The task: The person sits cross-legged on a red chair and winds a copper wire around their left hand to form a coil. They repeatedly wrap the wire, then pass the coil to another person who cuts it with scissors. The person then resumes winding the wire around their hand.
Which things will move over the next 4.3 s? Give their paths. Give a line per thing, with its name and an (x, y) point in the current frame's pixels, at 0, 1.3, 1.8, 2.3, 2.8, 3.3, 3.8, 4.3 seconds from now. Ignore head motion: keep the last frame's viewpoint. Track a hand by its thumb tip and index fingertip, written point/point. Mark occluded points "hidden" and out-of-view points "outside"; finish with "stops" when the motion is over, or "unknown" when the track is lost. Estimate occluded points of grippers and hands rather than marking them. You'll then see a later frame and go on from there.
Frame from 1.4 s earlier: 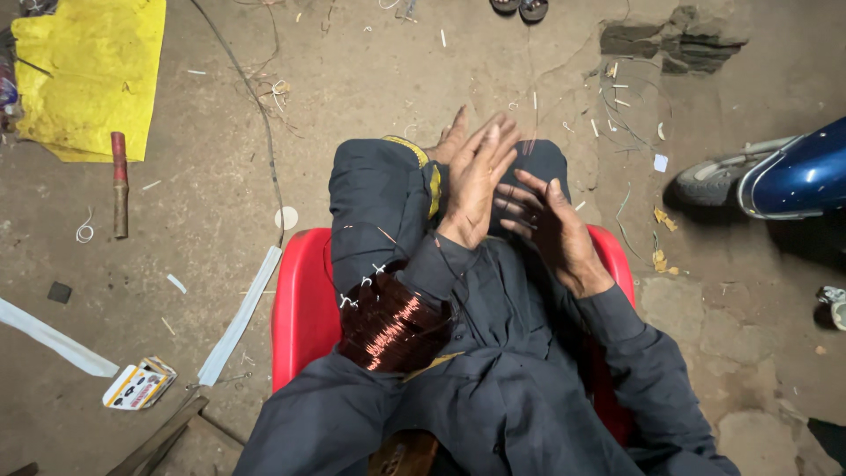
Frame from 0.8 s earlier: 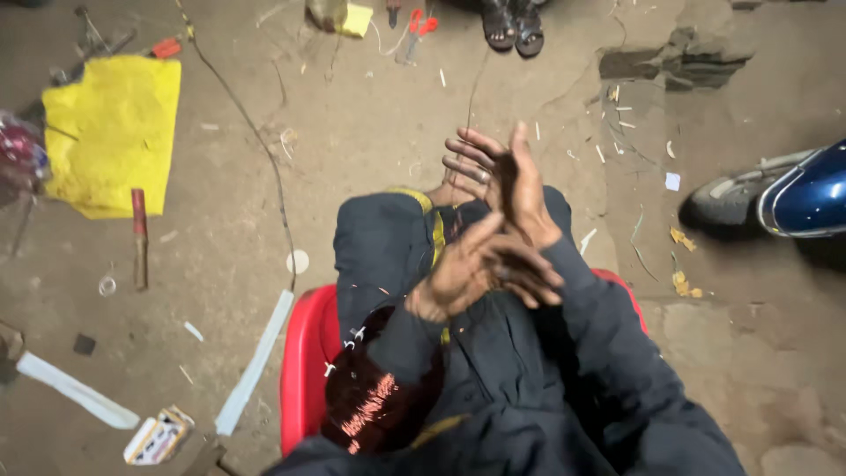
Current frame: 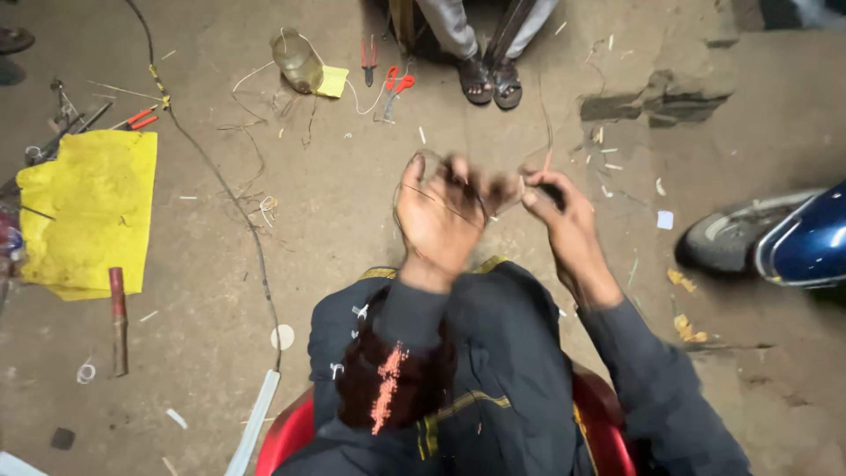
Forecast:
bundle of tied copper wire coils: (393, 381) outside outside outside outside outside outside outside
left hand: (422, 157)/(460, 176) (423, 347)/(466, 387) (429, 346)/(483, 330) (451, 388)/(456, 432) outside outside (451, 420)/(469, 460) (463, 432)/(468, 461)
right hand: (520, 191)/(518, 178) (537, 277)/(523, 245) (607, 254)/(563, 217) (535, 354)/(538, 335) (593, 338)/(550, 321) (648, 316)/(622, 325) (628, 321)/(616, 342) (625, 325)/(606, 325)

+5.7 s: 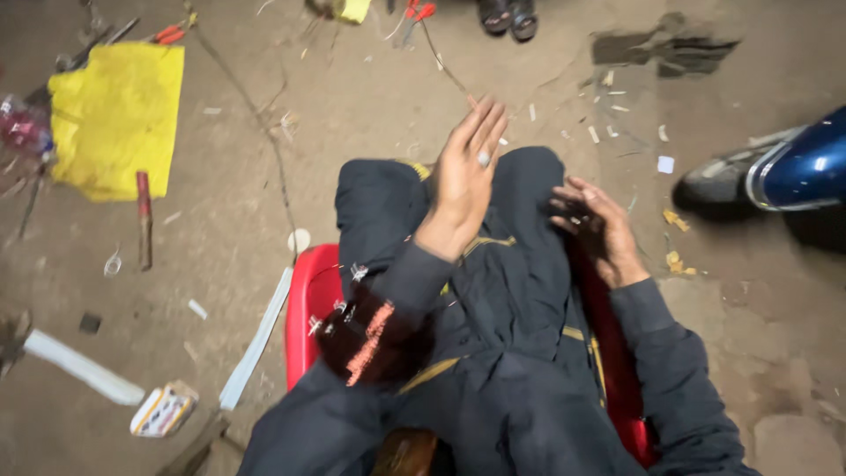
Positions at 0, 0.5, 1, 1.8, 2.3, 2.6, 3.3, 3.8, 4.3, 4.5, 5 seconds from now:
small copper wire coil: hidden hidden (446, 268) (488, 7) (437, 39) (427, 10) outside outside outside outside outside
bundle of tied copper wire coils: (370, 337) (392, 336) (393, 333) (402, 199) (376, 166) (376, 125) (358, 71) (365, 47) (375, 91) (376, 96) (374, 116)
left hand: (470, 119)/(491, 100) (490, 149)/(524, 142) (528, 180)/(529, 187) (514, 35)/(538, 26) (477, 40)/(485, 47) (460, 19)/(475, 34) outside outside outside outside outside
right hand: (589, 194)/(570, 181) (590, 197)/(572, 185) (461, 223)/(479, 208) outside/(502, 3) (469, 4)/outside (466, 5)/outside outside outside outside outside outside

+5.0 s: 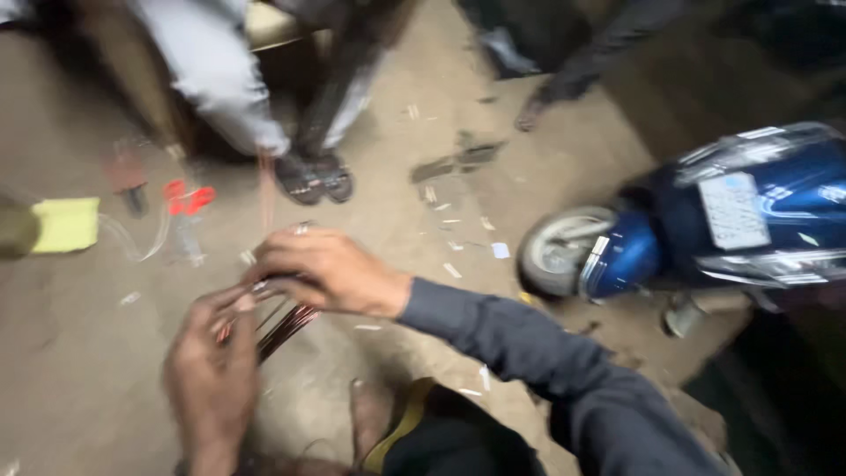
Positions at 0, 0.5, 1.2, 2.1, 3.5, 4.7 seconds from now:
small copper wire coil: (275, 324) (302, 317) (295, 321) (302, 310) (279, 302) (317, 440)
left hand: (249, 304)/(242, 287) (284, 313)/(276, 298) (280, 313)/(271, 304) (242, 306)/(247, 293) (225, 299)/(232, 283) outside/(247, 451)
right hand: (273, 293)/(260, 274) (304, 286)/(289, 282) (295, 296)/(274, 290) (279, 254)/(278, 246) (259, 246)/(242, 244) (512, 396)/(500, 342)

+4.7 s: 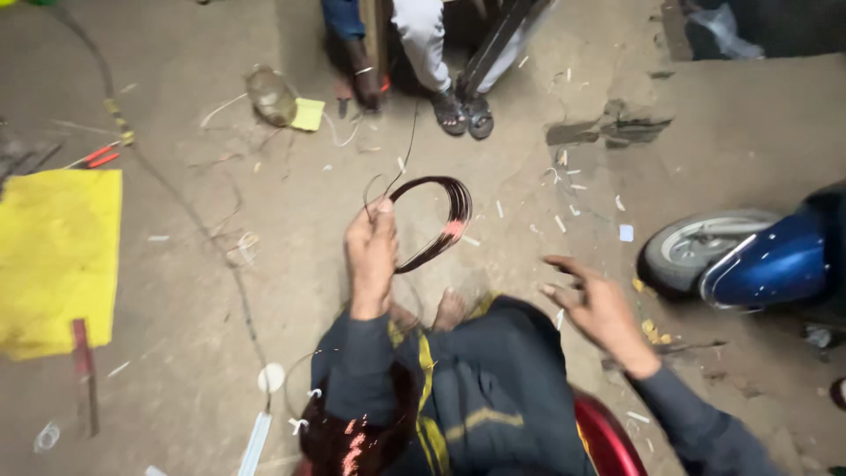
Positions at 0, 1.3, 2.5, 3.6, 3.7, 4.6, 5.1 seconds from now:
small copper wire coil: (426, 225) (479, 345) (466, 350) outside outside outside outside
bundle of tied copper wire coils: (354, 434) outside outside outside outside outside outside
left hand: (385, 205)/(396, 211) (495, 327)/(470, 270) (476, 301)/(532, 272) (420, 442)/(465, 405) (422, 454)/(472, 416) outside (468, 463)/(504, 446)
right hand: (543, 289)/(551, 256) (507, 385)/(482, 354) (541, 340)/(521, 327) (533, 373)/(471, 365) (548, 405)/(480, 396) (585, 411)/(608, 389) (577, 415)/(594, 392)

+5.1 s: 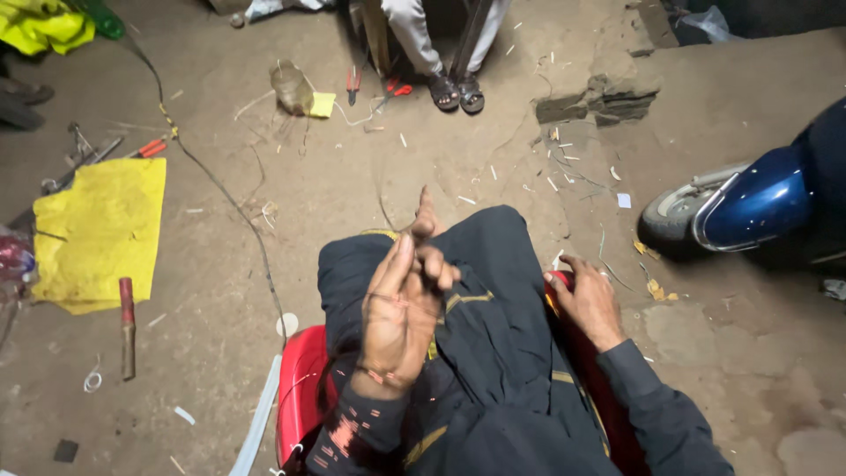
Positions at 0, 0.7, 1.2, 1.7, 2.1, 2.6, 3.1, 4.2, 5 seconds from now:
small copper wire coil: (360, 410) (410, 356) (409, 364) (395, 377) (376, 393) (350, 426) (340, 399) (340, 414) (357, 386)
bundle of tied copper wire coils: (328, 452) (391, 431) (386, 433) (379, 445) (369, 457) (334, 463) hidden (320, 471) (333, 449)
left hand: (399, 244)/(428, 231) (422, 187)/(463, 153) (414, 207)/(449, 177) (392, 207)/(441, 167) (377, 232)/(398, 193) (371, 262)/(414, 246) (348, 265)/(390, 256) (407, 258)/(445, 247) (432, 243)/(465, 235)
right hand: (549, 276)/(564, 257) (542, 279)/(558, 260) (542, 279)/(556, 261) (541, 279)/(555, 261) (542, 279)/(554, 263) (489, 171)/(448, 194) (424, 183)/(416, 183) (467, 197)/(419, 229) (489, 224)/(499, 196)

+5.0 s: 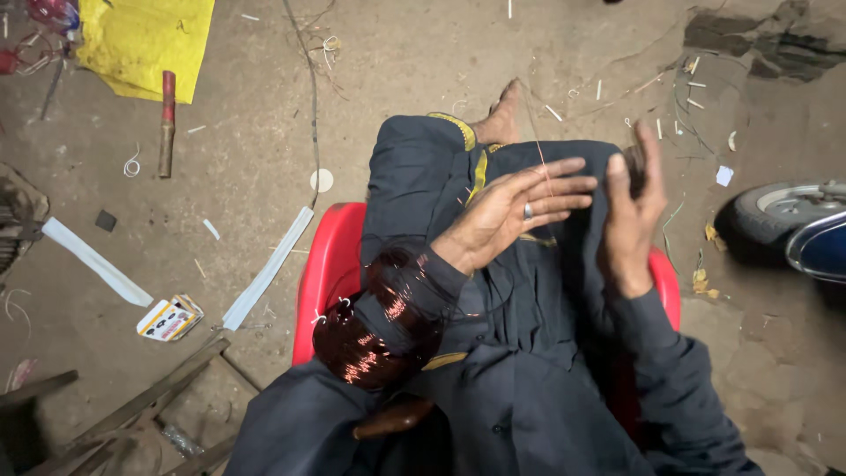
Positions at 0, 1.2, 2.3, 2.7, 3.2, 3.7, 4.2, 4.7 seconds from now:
small copper wire coil: (400, 294) (398, 291) (382, 299) (389, 299) (381, 330) (382, 315) (388, 283) (387, 288)
bundle of tied copper wire coils: (364, 346) (365, 346) (359, 347) (360, 338) (357, 363) (357, 350) (356, 331) (355, 333)
left hand: (539, 167)/(580, 168) (519, 151)/(548, 143) (540, 144)/(571, 145) (529, 138)/(558, 130) (506, 166)/(563, 184) (507, 140)/(536, 122) (522, 115)/(558, 105) (518, 117)/(550, 104)
right hand: (617, 164)/(641, 130) (557, 178)/(549, 172) (592, 165)/(554, 144) (571, 183)/(537, 167) (559, 188)/(550, 161) (585, 184)/(525, 176) (582, 179)/(512, 175) (594, 169)/(573, 147)

